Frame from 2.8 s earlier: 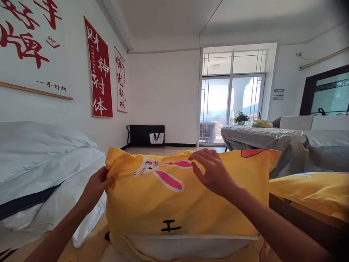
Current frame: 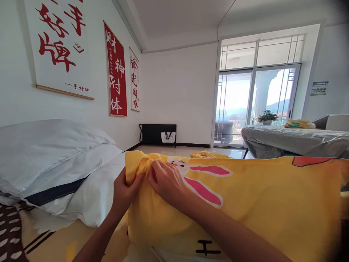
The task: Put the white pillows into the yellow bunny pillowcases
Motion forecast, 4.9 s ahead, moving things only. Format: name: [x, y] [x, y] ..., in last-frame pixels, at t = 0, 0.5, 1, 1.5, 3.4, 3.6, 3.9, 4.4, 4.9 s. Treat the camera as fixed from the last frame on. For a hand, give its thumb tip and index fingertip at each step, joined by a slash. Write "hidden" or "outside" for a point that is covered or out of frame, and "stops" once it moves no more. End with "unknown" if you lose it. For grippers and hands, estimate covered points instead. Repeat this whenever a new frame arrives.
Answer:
yellow bunny pillowcase: [232, 207] [230, 204] [232, 208] [233, 209] [196, 203] [202, 177] [209, 179] [198, 175] [212, 200]
white pillow: hidden hidden hidden hidden outside [210, 234] [219, 237] [205, 225] [213, 257]
left hand: [143, 174]/[139, 171] [141, 173]/[137, 180] [137, 173]/[130, 183] [127, 165]/[128, 174] unknown
right hand: [151, 170]/[153, 175] [154, 185]/[155, 191] [146, 168]/[151, 167] [141, 169]/[146, 170] [310, 153]/[307, 156] unknown

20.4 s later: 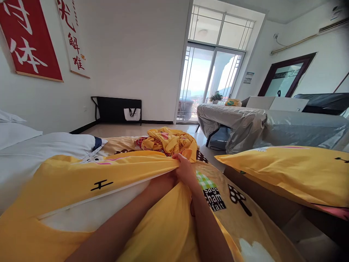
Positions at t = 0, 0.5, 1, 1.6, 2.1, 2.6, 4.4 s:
white pillow: [98, 211] [101, 207] [103, 204] [104, 204] [102, 206] hidden [101, 205]

